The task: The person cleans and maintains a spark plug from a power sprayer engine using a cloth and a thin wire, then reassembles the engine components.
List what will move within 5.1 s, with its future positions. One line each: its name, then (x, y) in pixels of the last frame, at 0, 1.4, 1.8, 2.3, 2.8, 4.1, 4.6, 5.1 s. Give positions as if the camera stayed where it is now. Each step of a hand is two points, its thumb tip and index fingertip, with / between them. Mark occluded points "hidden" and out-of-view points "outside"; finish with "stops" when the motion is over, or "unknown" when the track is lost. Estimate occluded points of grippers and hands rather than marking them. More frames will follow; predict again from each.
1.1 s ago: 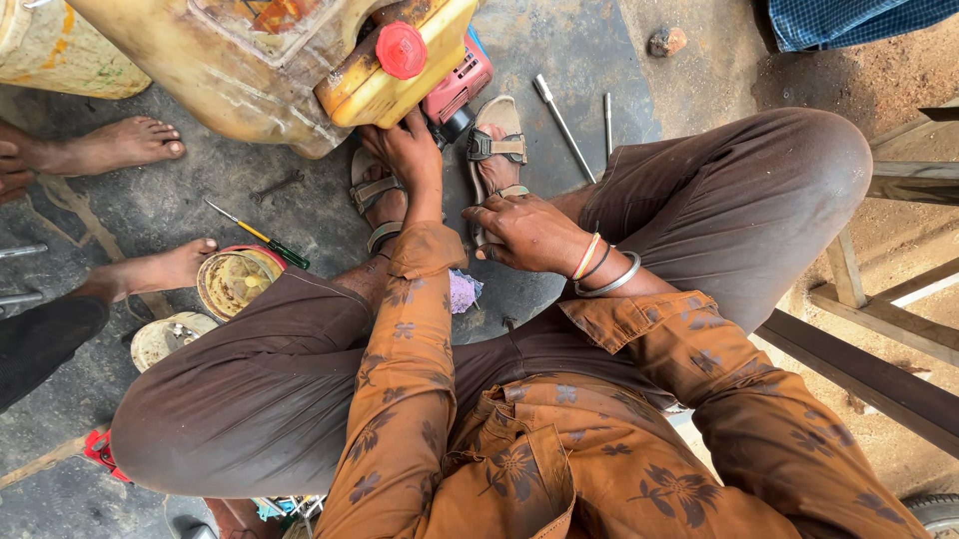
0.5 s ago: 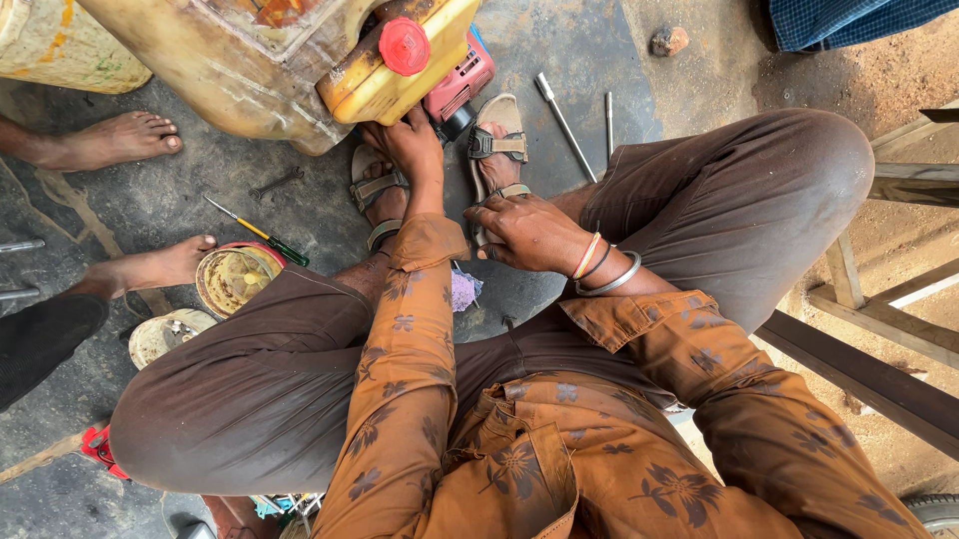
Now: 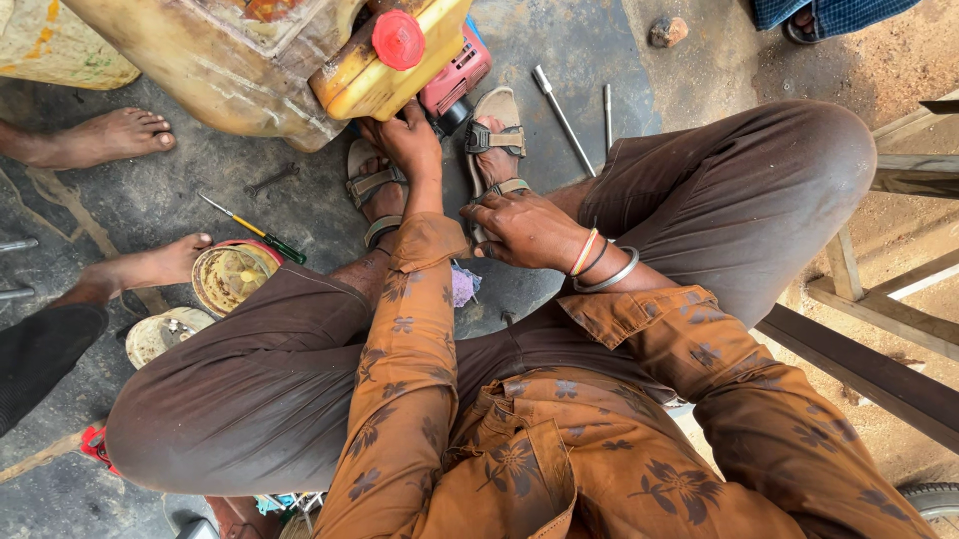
metal socket wrench with thin rod handle: hidden hidden hidden hidden hidden (528, 270) (482, 216) (412, 178)
left hand: (410, 91)/(385, 87) (429, 105)/(406, 103) (432, 124)/(387, 122) (413, 125)/(369, 115) (403, 97)/(367, 91) (404, 111)/(366, 106) (391, 141)/(380, 140) (368, 149)/(368, 136)
right hand: (480, 256)/(465, 211) (494, 272)/(491, 245) (460, 230)/(461, 213) (467, 230)/(470, 219) (514, 222)/(508, 219) (506, 258)/(513, 266) (491, 228)/(483, 201) (423, 191)/(416, 168)

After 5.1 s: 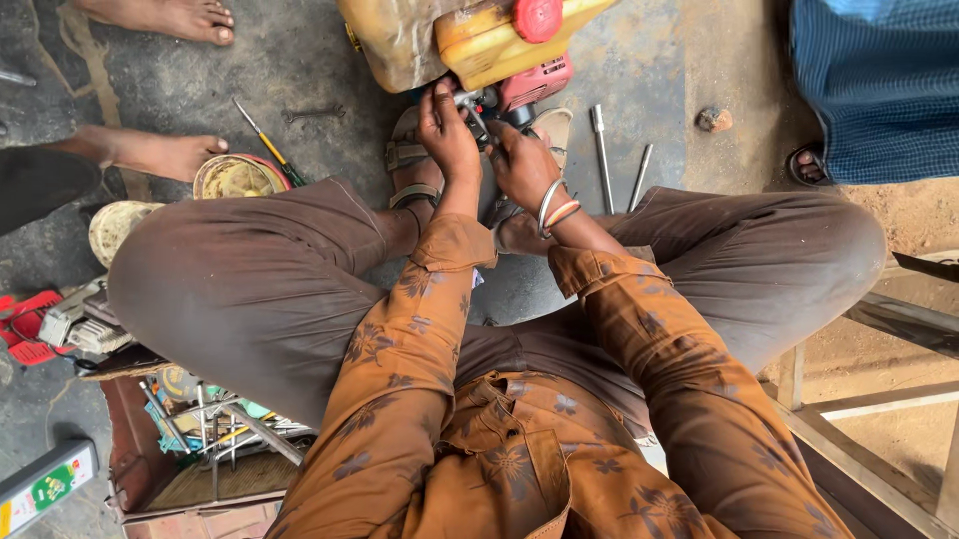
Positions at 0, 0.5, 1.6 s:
metal socket wrench with thin rod handle: (485, 130) (516, 116) (494, 137)
left hand: (444, 91)/(447, 80) (467, 88)/(442, 78) (468, 84)/(444, 65)
right hand: (491, 146)/(492, 124) (530, 147)/(525, 119) (491, 196)/(492, 185)

